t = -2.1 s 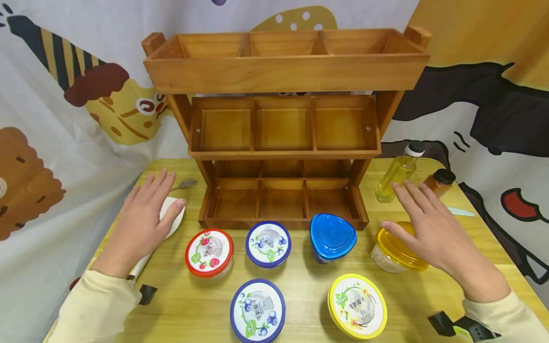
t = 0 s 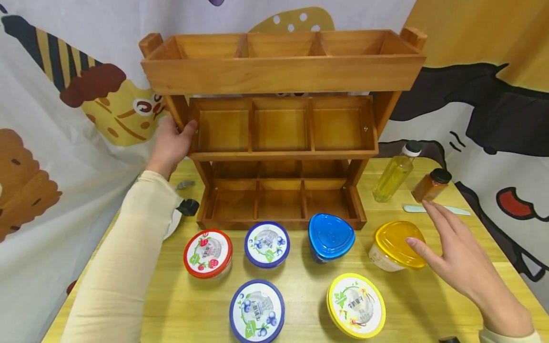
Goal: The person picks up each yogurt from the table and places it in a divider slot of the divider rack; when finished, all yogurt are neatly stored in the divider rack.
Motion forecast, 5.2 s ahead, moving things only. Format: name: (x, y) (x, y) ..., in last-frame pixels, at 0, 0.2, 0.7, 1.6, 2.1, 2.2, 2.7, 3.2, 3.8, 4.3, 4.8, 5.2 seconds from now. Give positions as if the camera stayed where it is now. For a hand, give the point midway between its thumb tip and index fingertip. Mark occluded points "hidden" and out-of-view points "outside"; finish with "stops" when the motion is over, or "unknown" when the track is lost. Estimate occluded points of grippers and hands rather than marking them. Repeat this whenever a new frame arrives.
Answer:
yogurt cup with amber triangular lid: (397, 246) (397, 246) (397, 246) (397, 246) (397, 246) (399, 246) (402, 218) (376, 196) (350, 188) (338, 187) (333, 190) (332, 190)
right hand: (419, 219) (416, 222) (410, 231) (405, 238) (404, 239) (405, 238) (408, 212) (383, 191) (355, 182) (342, 181) (336, 185) (335, 187)

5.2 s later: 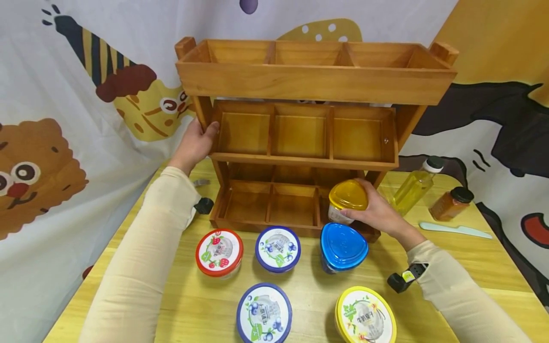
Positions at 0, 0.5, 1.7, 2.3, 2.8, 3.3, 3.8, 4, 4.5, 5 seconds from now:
yogurt cup with blue triangular lid: (343, 248) (343, 248) (343, 248) (343, 248) (342, 246) (343, 246) (343, 245) (345, 243) (345, 224) (330, 205)
right hand: (350, 195) (354, 192) (361, 213) (349, 235) (343, 242) (342, 243) (343, 242) (346, 239) (347, 221) (332, 203)

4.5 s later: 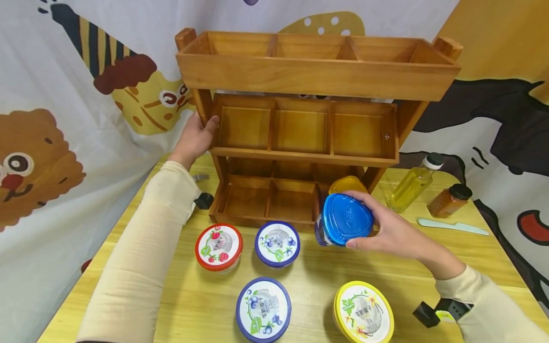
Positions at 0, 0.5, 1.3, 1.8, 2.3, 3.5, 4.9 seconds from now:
yogurt cup with blue triangular lid: (345, 220) (330, 201) (303, 190) (293, 192) stops
right hand: (347, 217) (332, 199) (305, 187) (294, 189) (292, 187) (301, 183) (364, 249)

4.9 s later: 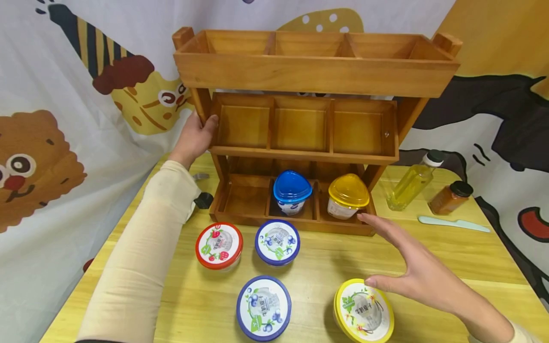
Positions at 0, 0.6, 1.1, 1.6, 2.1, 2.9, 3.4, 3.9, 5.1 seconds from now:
round yogurt cup with yellow-rimmed lid: (364, 311) (364, 311) (364, 311) (363, 310) (363, 311) (365, 302) (362, 260) (352, 222) (273, 189)
right hand: (364, 247) (370, 282) (372, 294) (367, 300) (368, 304) (369, 296) (369, 260) (360, 222) (276, 186)

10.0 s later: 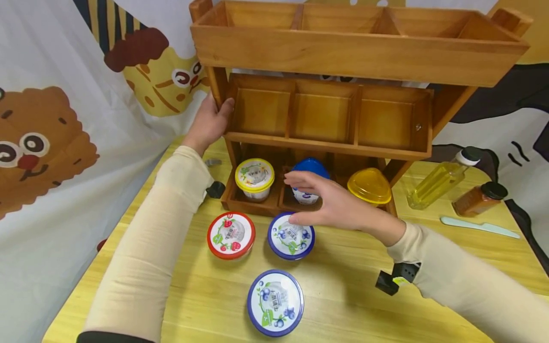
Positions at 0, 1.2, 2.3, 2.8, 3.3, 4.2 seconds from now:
round blueberry yogurt cup with blue-rimmed lid: (291, 236) (291, 236) (291, 236) (290, 236) (303, 226) (381, 152)
right hand: (288, 197) (316, 227) (298, 234) (296, 234) (310, 226) (392, 154)

